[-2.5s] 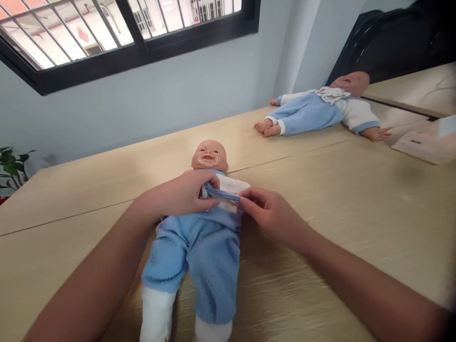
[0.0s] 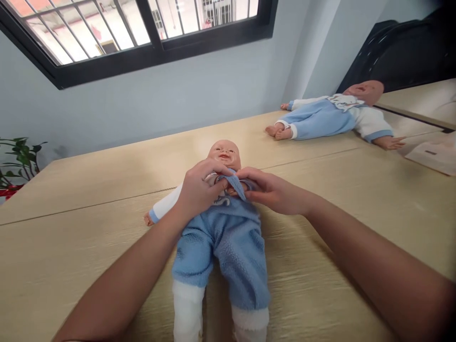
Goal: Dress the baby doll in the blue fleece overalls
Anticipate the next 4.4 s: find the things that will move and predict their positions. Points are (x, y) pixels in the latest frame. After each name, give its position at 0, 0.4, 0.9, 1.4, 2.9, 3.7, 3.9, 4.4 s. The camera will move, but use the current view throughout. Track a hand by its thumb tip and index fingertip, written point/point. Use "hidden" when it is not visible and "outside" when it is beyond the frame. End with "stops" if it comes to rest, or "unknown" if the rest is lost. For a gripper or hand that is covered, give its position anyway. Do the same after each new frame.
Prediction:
baby doll in white top: (222, 219) (221, 221) (220, 222) (220, 223) (204, 226) (209, 226) (210, 226) (222, 238)
blue fleece overalls: (222, 236) (219, 239) (220, 241) (218, 246) hidden (200, 251) (201, 251) (213, 253)
left hand: (223, 178)/(229, 177) (223, 178)/(221, 174) (239, 202)/(235, 190) (235, 206)/(230, 199) (168, 156)/(170, 145) (190, 164)/(190, 156) (186, 163)/(184, 156) (239, 204)/(239, 185)
right hand: (245, 196)/(227, 186) (241, 181)/(234, 189) (248, 175)/(248, 188) (257, 182)/(261, 197) unknown

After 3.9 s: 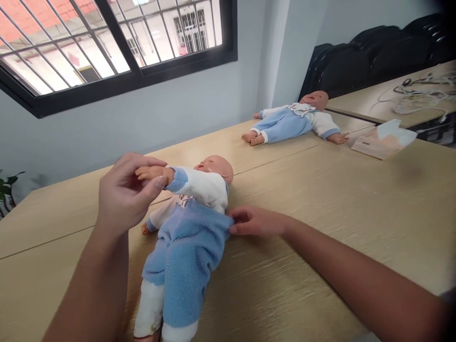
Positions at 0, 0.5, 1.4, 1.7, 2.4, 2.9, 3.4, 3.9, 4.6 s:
baby doll in white top: (194, 225) (202, 232) (207, 237) (205, 243) (196, 245) (196, 244) (181, 269) (196, 253) (196, 264)
blue fleece overalls: (190, 249) (201, 250) (208, 248) (205, 248) (198, 249) (195, 255) (193, 262) (197, 258) (200, 268)
left hand: (165, 173)/(164, 168) (211, 201)/(209, 185) (160, 302)/(159, 296) (154, 301)/(158, 297) outside outside/(150, 341) outside outside outside
right hand: (228, 231)/(226, 232) (234, 211)/(229, 208) (244, 200)/(237, 185) (186, 246)/(165, 243) (167, 337)/(172, 334) outside outside outside outside

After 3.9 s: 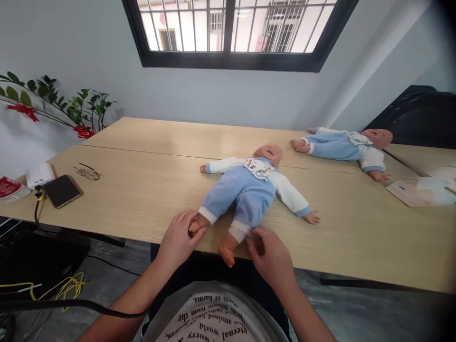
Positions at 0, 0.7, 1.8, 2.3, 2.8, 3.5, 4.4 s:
baby doll in white top: (248, 186) (251, 188) (262, 187) (264, 183) (257, 176) stops
blue fleece overalls: (242, 193) (245, 196) (259, 195) (262, 194) (254, 190) stops
left hand: (202, 226)/(200, 214) (234, 263)/(230, 243) (308, 256)/(309, 257) (245, 200)/(245, 194) (232, 170)/(234, 167) (234, 173)/(233, 173) (218, 164)/(217, 156)
right hand: (251, 238)/(252, 233) (246, 248)/(247, 243) unknown

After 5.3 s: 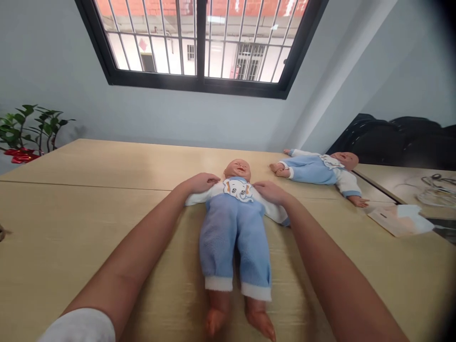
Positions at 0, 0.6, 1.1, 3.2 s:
blue fleece overalls: (236, 233) (237, 244) (236, 242) (237, 227)
left hand: (214, 183)/(220, 182) (221, 185)/(224, 187) (219, 185)/(219, 185) (222, 185)/(232, 192)
right hand: (256, 185)/(249, 189) (249, 188)/(247, 195) (252, 189)/(251, 194) (265, 200)/(245, 201)

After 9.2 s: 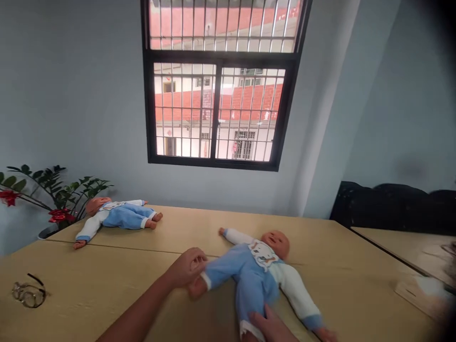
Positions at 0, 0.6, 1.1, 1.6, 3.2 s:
baby doll in white top: (256, 268) (240, 279) stops
blue fleece overalls: (247, 278) (235, 318) (239, 296) (240, 288) (233, 272)
left hand: (203, 263)/(205, 263) (225, 283)/(221, 285) (259, 257)/(265, 252) (254, 267)/(257, 266) (214, 253)/(212, 252)
right hand: (250, 314)/(244, 300) (258, 263)/(258, 272) (262, 258)/(255, 261) (268, 272)/(272, 270) (243, 246)/(237, 249)

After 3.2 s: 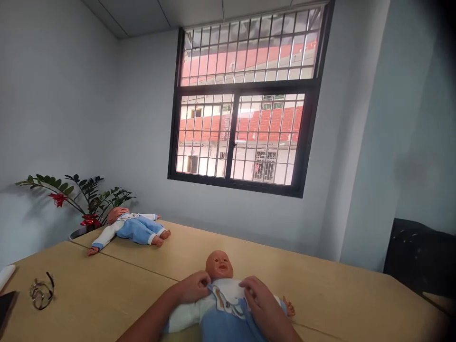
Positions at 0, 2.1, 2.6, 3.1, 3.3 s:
baby doll in white top: (228, 310) (237, 306) (238, 306) (239, 314) outside
blue fleece overalls: (229, 321) hidden hidden outside outside
right hand: (244, 287)/(237, 289) (229, 283)/(227, 273) (234, 277)/(232, 270) (232, 270)/(229, 266) outside/(200, 337)

